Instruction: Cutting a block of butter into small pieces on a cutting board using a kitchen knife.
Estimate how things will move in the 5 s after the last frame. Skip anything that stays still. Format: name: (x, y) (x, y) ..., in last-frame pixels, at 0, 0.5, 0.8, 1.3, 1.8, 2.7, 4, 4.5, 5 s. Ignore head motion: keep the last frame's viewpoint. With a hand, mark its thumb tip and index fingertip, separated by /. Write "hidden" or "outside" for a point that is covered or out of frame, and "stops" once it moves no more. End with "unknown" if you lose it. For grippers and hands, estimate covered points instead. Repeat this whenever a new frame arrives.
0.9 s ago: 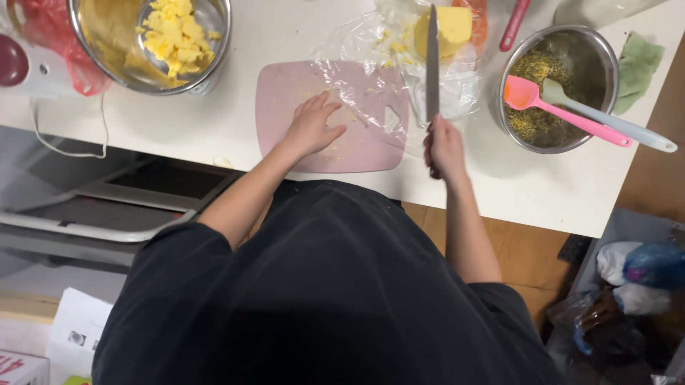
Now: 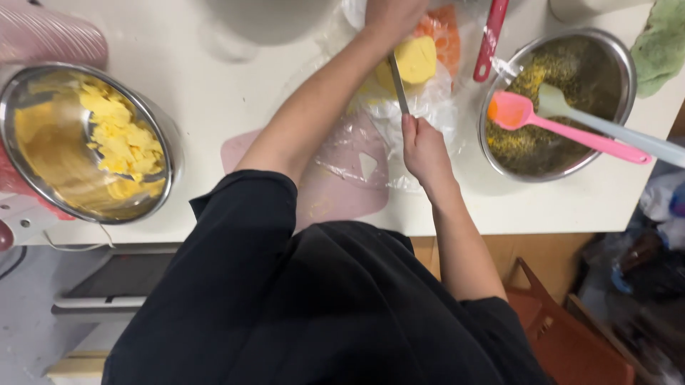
kitchen knife: (400, 92) (395, 86) (395, 84) (384, 108) (405, 111) (405, 173) (449, 147) (427, 121) (410, 141)
slice of yellow butter: hidden hidden hidden hidden (391, 90) (337, 143) hidden (329, 158) (322, 172)
small bunch of butter pieces: hidden hidden hidden (376, 96) (376, 96) (376, 96) (353, 166) (346, 170) (346, 170)
right hand: (406, 116)/(406, 135) (397, 112)/(403, 127) (399, 113)/(403, 128) (386, 133)/(391, 141) (413, 146)/(410, 160) (422, 196)/(417, 210) (457, 172)/(455, 185) (443, 145)/(454, 145) (429, 168)/(440, 172)

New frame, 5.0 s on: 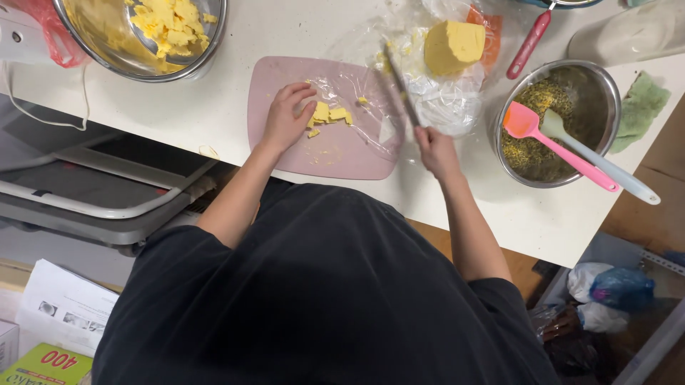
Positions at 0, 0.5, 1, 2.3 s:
kitchen knife: (407, 102) (394, 103) (385, 126) (294, 141)
left hand: (314, 104)/(314, 93) (307, 104)/(308, 92) (296, 109)/(294, 96) (311, 52)/(311, 54)
right hand: (415, 130)/(420, 143) (409, 125)/(417, 144) (396, 150)/(400, 168) (304, 172)/(312, 185)

